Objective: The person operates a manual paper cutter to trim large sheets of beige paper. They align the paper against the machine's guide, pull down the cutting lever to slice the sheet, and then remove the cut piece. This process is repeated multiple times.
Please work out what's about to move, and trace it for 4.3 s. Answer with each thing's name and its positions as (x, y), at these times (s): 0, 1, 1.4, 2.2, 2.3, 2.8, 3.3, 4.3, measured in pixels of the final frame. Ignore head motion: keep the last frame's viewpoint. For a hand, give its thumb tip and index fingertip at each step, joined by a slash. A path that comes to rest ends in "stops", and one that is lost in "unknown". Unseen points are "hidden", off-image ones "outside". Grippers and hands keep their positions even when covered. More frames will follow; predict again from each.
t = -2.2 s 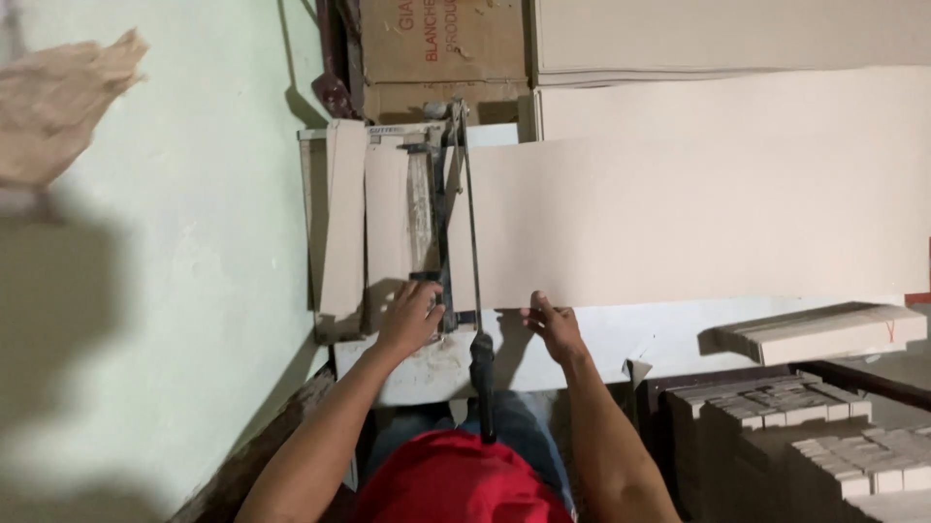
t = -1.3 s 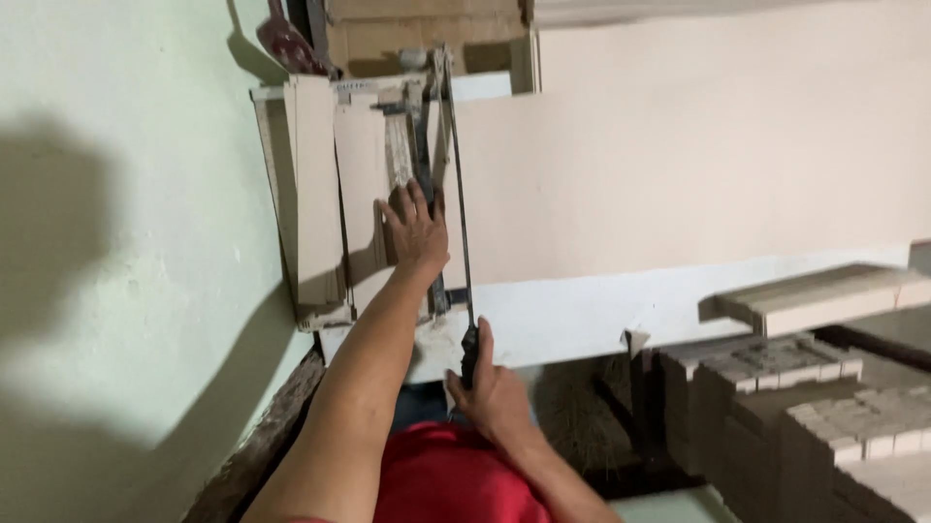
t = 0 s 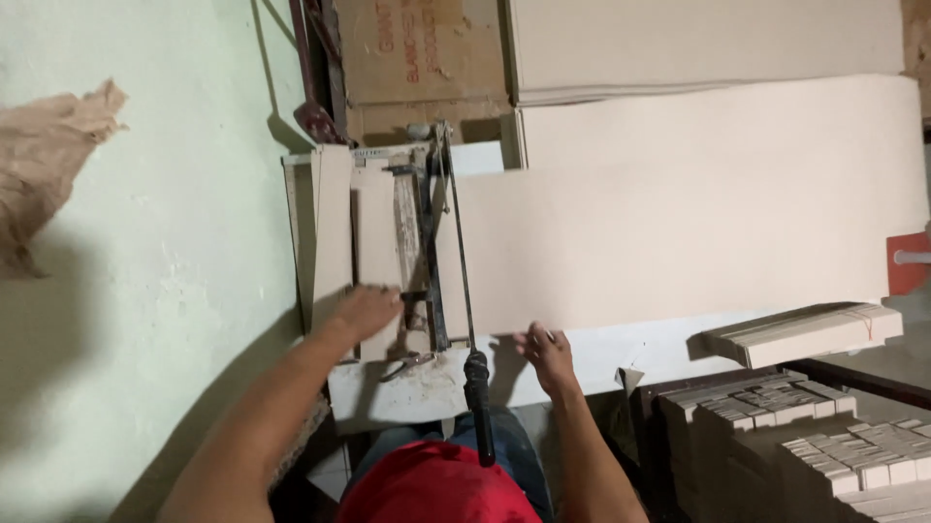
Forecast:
paper cutter lever with black handle: (468, 312) (462, 294) (465, 314) (466, 311) (466, 311) (460, 286) (465, 310) (465, 310)
large beige paper sheet: (662, 243) (645, 229) (641, 228) (651, 236) (651, 230) (650, 233) (653, 233) (639, 237)
narrow beige paper strip: hidden hidden hidden hidden hidden (438, 215) (439, 252) hidden
left hand: (399, 313)/(395, 316) (432, 302)/(437, 240) (450, 295)/(451, 250) (434, 298)/(436, 258) (450, 303)/(440, 248) (444, 310)/(441, 245) (432, 286)/(451, 280) (444, 315)/(438, 253)
right hand: (534, 325)/(536, 332) (457, 402)/(483, 357) (452, 402)/(488, 354) (529, 312)/(528, 321) (527, 308)/(525, 319) (461, 399)/(477, 352) (505, 347)/(515, 336) (484, 347)/(495, 336)

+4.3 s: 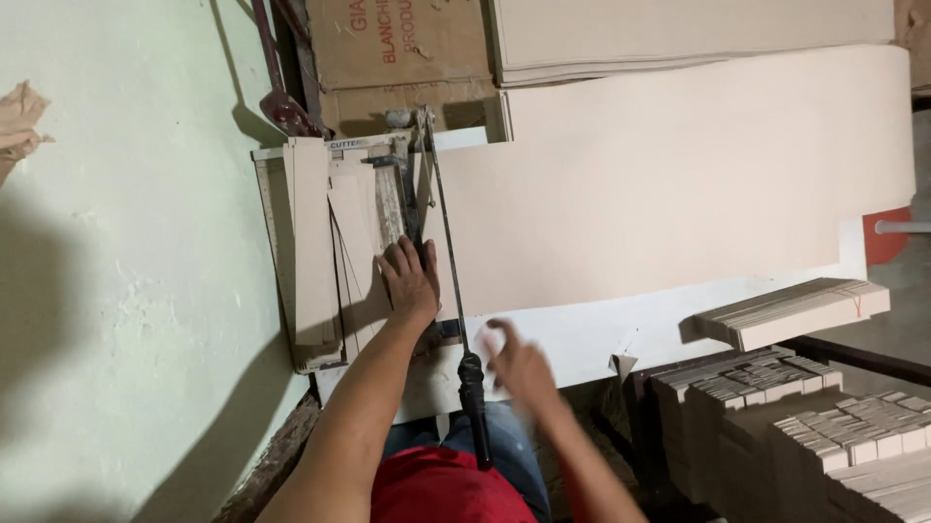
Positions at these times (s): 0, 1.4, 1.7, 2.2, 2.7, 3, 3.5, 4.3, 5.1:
paper cutter lever with black handle: (460, 305) (460, 305) (460, 305) (452, 277) (458, 302) (458, 302) (458, 302) (454, 281) (461, 310)
narrow beige paper strip: hidden hidden hidden (425, 218) (431, 235) (364, 250) (357, 240) hidden hidden
narrow beige paper strip: hidden hidden hidden hidden hidden hidden hidden (430, 220) (435, 242)
left hand: (436, 307)/(427, 242) (414, 301)/(416, 268) (443, 300)/(427, 239) (442, 302)/(430, 238) (433, 271)/(436, 274) (392, 331)/(392, 333) (445, 298)/(428, 255) (440, 301)/(432, 236) (432, 274)/(441, 272)
right hand: (480, 341)/(490, 327) (525, 315)/(526, 322) (518, 301)/(515, 311) (458, 386)/(473, 345) (485, 355)/(489, 338) (563, 298)/(564, 309) (529, 305)/(524, 308) (464, 387)/(476, 346) (479, 371)/(488, 342)

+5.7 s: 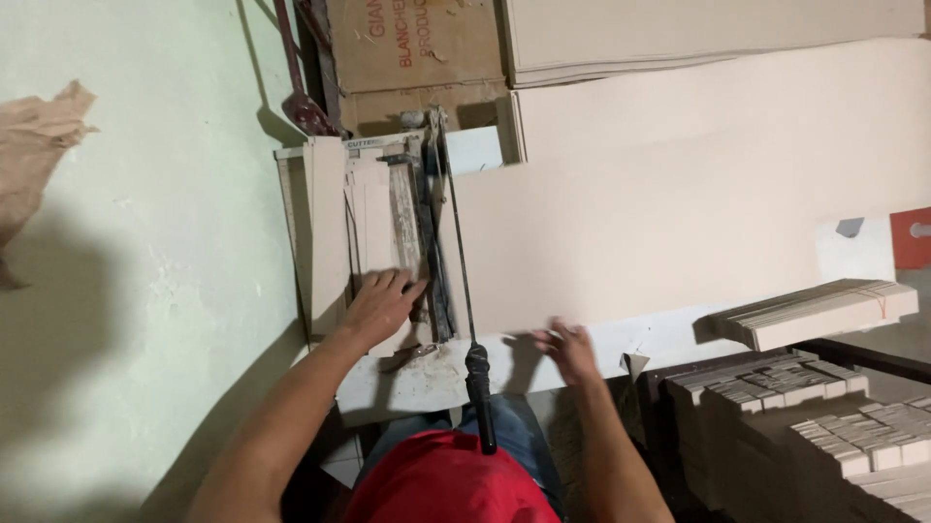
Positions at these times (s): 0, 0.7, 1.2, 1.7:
paper cutter lever with black handle: (467, 298) (462, 277) (465, 293) (466, 282)
large beige paper sheet: (628, 240) (612, 213) (609, 212) (613, 204)
narrow beige paper strip: hidden hidden (448, 228) (404, 249)
left hand: (413, 303)/(422, 283) (443, 297)/(440, 233) (442, 252)/(434, 248) (447, 347)/(441, 348)
right hand: (557, 313)/(560, 320) (449, 384)/(481, 335) (468, 367)/(483, 333) (478, 291)/(466, 276)

